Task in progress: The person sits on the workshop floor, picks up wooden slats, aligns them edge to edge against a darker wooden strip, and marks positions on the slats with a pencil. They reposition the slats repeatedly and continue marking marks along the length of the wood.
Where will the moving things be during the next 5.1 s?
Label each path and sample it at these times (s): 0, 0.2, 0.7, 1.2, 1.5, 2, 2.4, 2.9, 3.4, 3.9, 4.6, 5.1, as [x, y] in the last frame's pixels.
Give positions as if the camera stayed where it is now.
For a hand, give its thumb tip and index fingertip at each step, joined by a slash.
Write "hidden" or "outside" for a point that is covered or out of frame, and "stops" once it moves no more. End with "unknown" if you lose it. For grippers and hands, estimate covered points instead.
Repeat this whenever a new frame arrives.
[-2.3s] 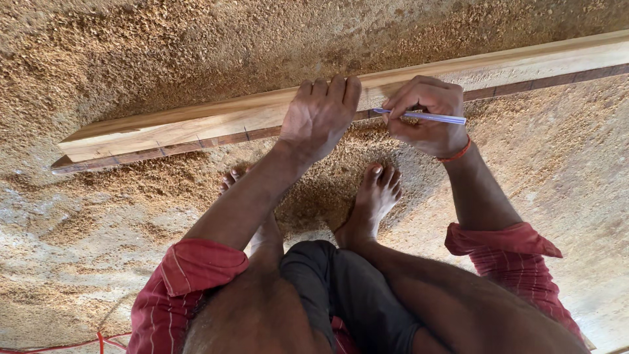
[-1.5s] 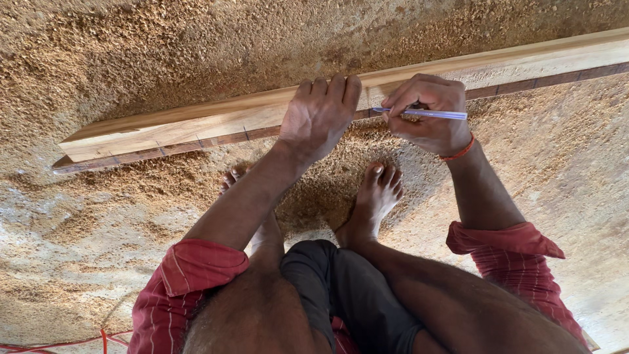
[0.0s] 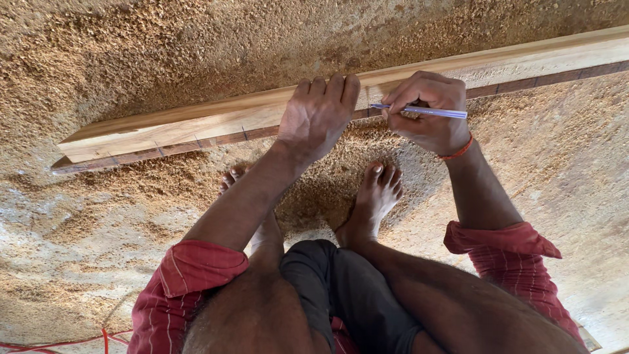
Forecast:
pale blue ballpoint pen: [420, 110] [419, 111] [419, 111] [419, 112] [471, 95] [472, 101] [481, 88] [470, 77] [468, 63] [450, 77] [434, 71] [427, 69]
left hand: [338, 95]/[342, 75] [338, 97]/[341, 76] [336, 95]/[341, 76] [335, 96]/[341, 76] [334, 98]/[340, 78] [333, 98]/[338, 81] [332, 97]/[336, 84] [330, 95]/[337, 77] [322, 94]/[330, 73] [323, 90]/[333, 75] [346, 87]/[348, 64] [358, 79]/[365, 60]
right hand: [387, 111]/[396, 109] [386, 111]/[396, 110] [384, 110]/[396, 110] [384, 113]/[396, 112] [429, 91]/[441, 94] [430, 100]/[446, 101] [454, 85]/[450, 82] [446, 74]/[443, 75] [436, 71]/[438, 64] [417, 113]/[434, 67] [410, 90]/[418, 66] [409, 95]/[415, 66]

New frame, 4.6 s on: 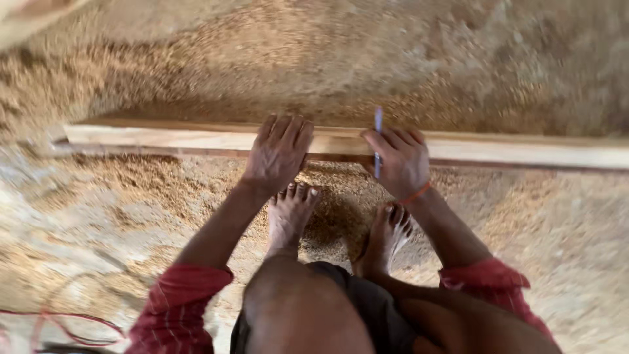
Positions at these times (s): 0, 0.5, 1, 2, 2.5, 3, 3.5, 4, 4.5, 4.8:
pale blue ballpoint pen: [378, 143] [373, 140] [401, 150] [390, 165] [390, 165] [390, 163] [389, 164] [390, 165] [403, 156] [429, 147]
left hand: [305, 139]/[308, 122] [321, 136]/[329, 122] [338, 136]/[339, 128] [337, 137]/[336, 130] [336, 137]/[335, 132] stops
right hand: [359, 154]/[365, 136] [359, 157]/[362, 135] [398, 162]/[382, 129] [365, 160]/[367, 157] [365, 161]/[367, 157] [366, 160]/[368, 156] [365, 159]/[367, 156] [365, 159]/[366, 156] [379, 150]/[380, 148] [401, 161]/[412, 137]

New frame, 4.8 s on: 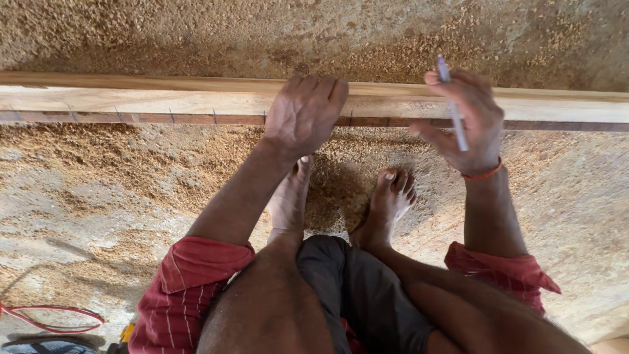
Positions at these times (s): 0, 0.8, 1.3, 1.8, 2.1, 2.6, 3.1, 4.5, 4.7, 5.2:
pale blue ballpoint pen: [452, 102] [443, 113] [439, 126] [432, 133] [431, 132] [430, 131] [431, 132] [494, 121] [491, 127] [484, 128]
left hand: [331, 90]/[331, 89] [349, 98]/[353, 92] [351, 98]/[354, 93] [350, 96]/[359, 86] [352, 97]/[357, 86] [352, 95]/[358, 84] [351, 96]/[357, 85] [350, 96]/[355, 89] [345, 97]/[350, 94] [369, 105]/[372, 94]
right hand: [417, 120]/[431, 89] [415, 123]/[426, 91] [406, 126]/[410, 117] [401, 127]/[402, 122] [399, 128]/[401, 120] [401, 126]/[401, 120] [399, 126]/[400, 120] [456, 113]/[459, 111] [457, 118]/[462, 115] [451, 118]/[454, 116]

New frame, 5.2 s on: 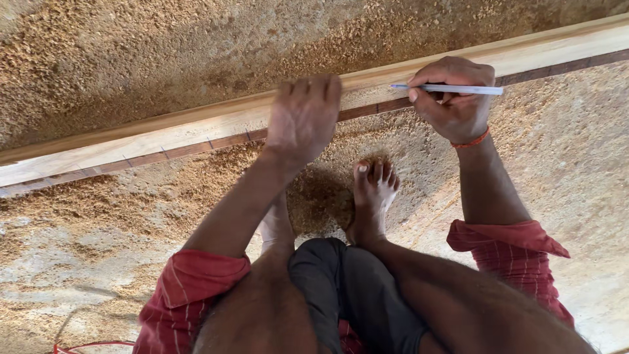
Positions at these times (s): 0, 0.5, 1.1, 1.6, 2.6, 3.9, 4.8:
pale blue ballpoint pen: [448, 88] [435, 101] [430, 105] [428, 103] [429, 102] [459, 79] [479, 67]
left hand: [326, 95]/[328, 83] [348, 90]/[353, 72] [346, 93]/[353, 72] [347, 92]/[352, 74] [348, 92]/[354, 71] [353, 92]/[356, 76] [343, 86]/[346, 75]
right hand: [411, 87]/[413, 84] [401, 103]/[402, 99] [395, 107]/[397, 103] [395, 106]/[396, 102] [395, 104]/[396, 101] [422, 82]/[423, 78] [448, 62]/[448, 59]

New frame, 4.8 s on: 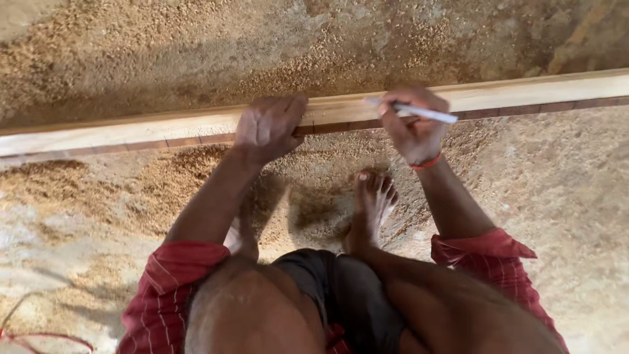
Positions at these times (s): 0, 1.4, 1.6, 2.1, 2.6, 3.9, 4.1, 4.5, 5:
pale blue ballpoint pen: [412, 109] [401, 126] [400, 128] [396, 129] [396, 128] [396, 127] [395, 127] [404, 124] [442, 127]
left hand: [301, 114]/[303, 104] [337, 112]/[339, 96] [337, 112]/[339, 96] [330, 111]/[335, 99] [331, 110]/[336, 96] [329, 112]/[335, 99] [331, 110]/[334, 99] [329, 110]/[334, 101] [324, 115]/[330, 102]
right hand: [386, 102]/[386, 100] [378, 124]/[375, 118] [374, 124]/[372, 118] [370, 124]/[368, 121] [372, 125]/[369, 119] [372, 124]/[369, 120] [370, 123]/[367, 119] [379, 123]/[378, 120] [411, 122]/[411, 119]

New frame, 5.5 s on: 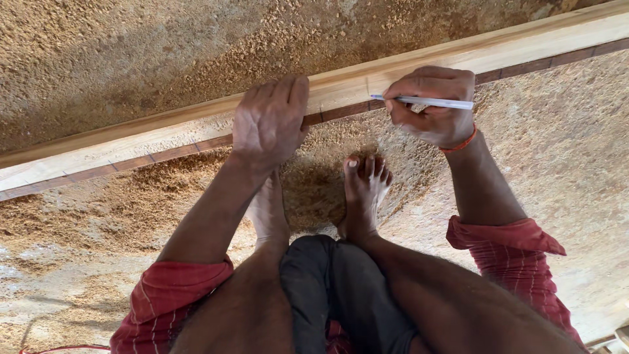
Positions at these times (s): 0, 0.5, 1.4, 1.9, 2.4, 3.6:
pale blue ballpoint pen: [423, 101] [421, 102] [421, 98] [426, 95] [492, 71] [478, 78]
left hand: [300, 108]/[298, 81] [302, 112]/[297, 80] [303, 113]/[297, 79] [303, 113]/[296, 79] [290, 100]/[294, 80] [362, 79]/[368, 58]
right hand: [389, 97]/[389, 94] [389, 99]/[388, 97] [389, 96]/[389, 93] [393, 94]/[393, 92] [452, 68]/[458, 63] [438, 75]/[441, 72]

